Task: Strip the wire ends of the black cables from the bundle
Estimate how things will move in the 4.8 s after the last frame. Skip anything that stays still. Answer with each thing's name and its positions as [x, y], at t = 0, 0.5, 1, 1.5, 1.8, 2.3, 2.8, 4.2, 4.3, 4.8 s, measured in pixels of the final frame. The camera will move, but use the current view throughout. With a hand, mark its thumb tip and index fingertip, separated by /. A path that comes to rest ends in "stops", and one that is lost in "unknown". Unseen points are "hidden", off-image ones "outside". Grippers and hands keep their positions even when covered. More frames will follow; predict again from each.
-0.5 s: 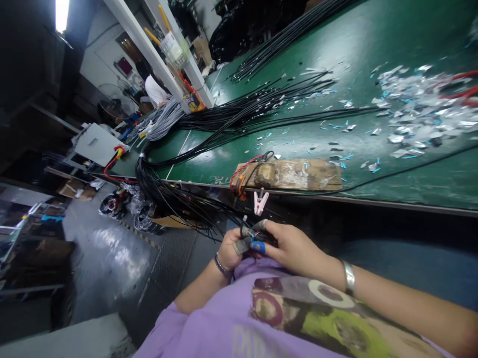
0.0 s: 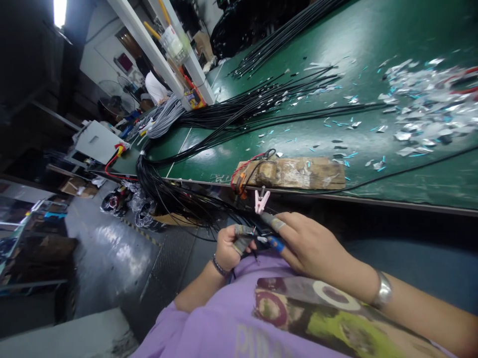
black cables with stripped ends: [251, 235] [252, 231] [252, 232] [248, 229] [247, 229] [246, 231] [242, 230] [259, 232] stops
left hand: [253, 234]/[252, 239] [255, 232]/[253, 242] [254, 232]/[252, 242] [249, 230]/[250, 238] [250, 231]/[250, 238] [249, 231]/[248, 240] [245, 230]/[245, 235] [262, 236]/[256, 246] [264, 237]/[257, 247] [266, 240]/[259, 243]
right hand: [275, 236]/[265, 226] [276, 235]/[263, 233] [274, 236]/[263, 234] [272, 232]/[263, 232] [269, 231]/[264, 232] [269, 230]/[261, 231] [263, 236]/[259, 223] [265, 226]/[264, 229] [267, 228]/[265, 231] [276, 244]/[263, 246]

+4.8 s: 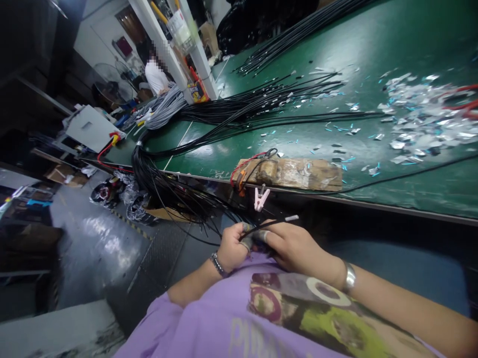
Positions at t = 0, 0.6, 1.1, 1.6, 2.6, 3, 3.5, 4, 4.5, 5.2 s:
black cables with stripped ends: [252, 231] [255, 232] [255, 229] [261, 240] [260, 232] [260, 231] [260, 231] [262, 234] [264, 239] [264, 228]
left hand: [261, 237]/[254, 239] [260, 235]/[255, 242] [260, 238]/[248, 243] [258, 242]/[257, 244] [264, 241]/[256, 244] [268, 240]/[257, 242] [271, 240]/[257, 243] [258, 241]/[258, 245] [269, 250]/[256, 249] [270, 237]/[256, 242]
right hand: [271, 240]/[258, 242] [273, 235]/[265, 235] [264, 225]/[270, 229] [281, 239]/[275, 241] [265, 233]/[271, 234] [265, 228]/[270, 232] [259, 233]/[264, 234] [282, 241]/[274, 243] [271, 249]/[278, 246] [271, 240]/[280, 242]

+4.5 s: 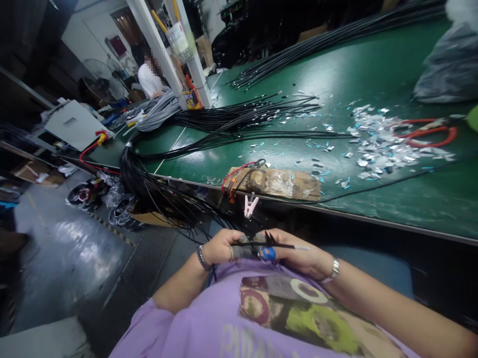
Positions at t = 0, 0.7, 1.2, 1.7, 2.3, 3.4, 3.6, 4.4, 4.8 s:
black cables with stripped ends: [252, 245] [253, 234] [253, 236] [256, 242] [244, 237] [248, 236] stops
left hand: [257, 256]/[245, 255] [258, 243]/[245, 248] [259, 246]/[243, 249] [266, 256]/[253, 255] [251, 244]/[237, 250] [258, 244]/[242, 249] [259, 247]/[244, 251] [260, 246]/[245, 249] [256, 241]/[242, 248]
right hand: [259, 255]/[265, 252] [259, 245]/[267, 248] [260, 242]/[263, 245] [261, 245]/[268, 246] [256, 236]/[257, 234] [255, 235]/[260, 238] [253, 234]/[264, 242] [251, 234]/[258, 237] [255, 232]/[260, 231]

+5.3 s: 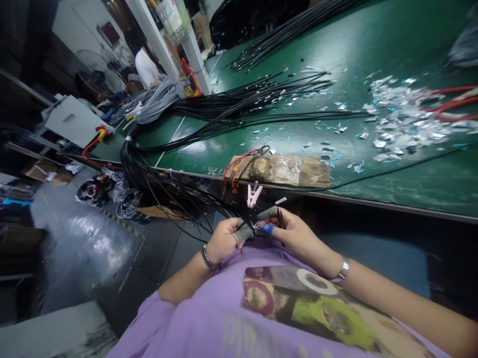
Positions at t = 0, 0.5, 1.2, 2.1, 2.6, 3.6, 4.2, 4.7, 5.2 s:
left hand: [259, 228]/[245, 236] [255, 227]/[244, 234] [258, 229]/[245, 236] [264, 234]/[254, 238] [262, 231]/[249, 236] [264, 233]/[250, 236] [260, 231]/[246, 236] [255, 238]/[251, 233] [250, 234]/[247, 224]
right hand: [256, 225]/[260, 219] [269, 228]/[261, 226] [255, 226]/[256, 229] [257, 222]/[262, 231] [257, 225]/[259, 231] [256, 224]/[259, 229] [266, 228]/[257, 222] [274, 233]/[262, 233] [253, 228]/[258, 225]

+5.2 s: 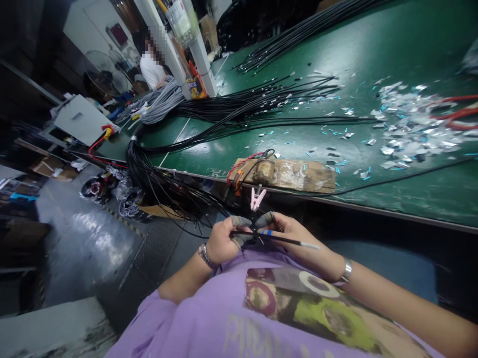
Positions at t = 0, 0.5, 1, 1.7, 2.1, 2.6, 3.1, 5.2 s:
black cables with stripped ends: [252, 233] [232, 210] [236, 222] [241, 224] [234, 208] [238, 202] [239, 202] [222, 213]
left hand: [252, 237]/[250, 227] [240, 211]/[236, 202] [239, 222]/[239, 216] [255, 240]/[249, 228] [244, 211]/[240, 204] [250, 207]/[242, 203] [252, 206]/[243, 204] [230, 216]/[228, 212]
right hand: [256, 231]/[261, 228] [261, 192]/[255, 210] [264, 229]/[246, 231] [256, 244]/[262, 247] [265, 188]/[258, 211] [256, 186]/[258, 203] [259, 186]/[253, 201] unknown

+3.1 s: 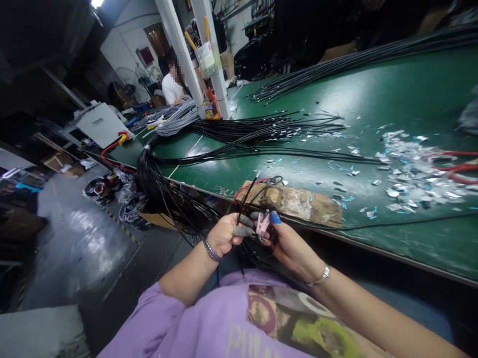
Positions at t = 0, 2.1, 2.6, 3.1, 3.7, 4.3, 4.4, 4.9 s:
black cables with stripped ends: [246, 224] [227, 231] [228, 243] [239, 263] [248, 259] [264, 252] [264, 250] [262, 246]
left hand: [259, 230]/[249, 226] [236, 236]/[233, 232] [238, 241]/[234, 244] [248, 261]/[249, 271] [264, 269]/[256, 271] [273, 254]/[259, 259] [269, 251]/[259, 257] [257, 251]/[257, 252]

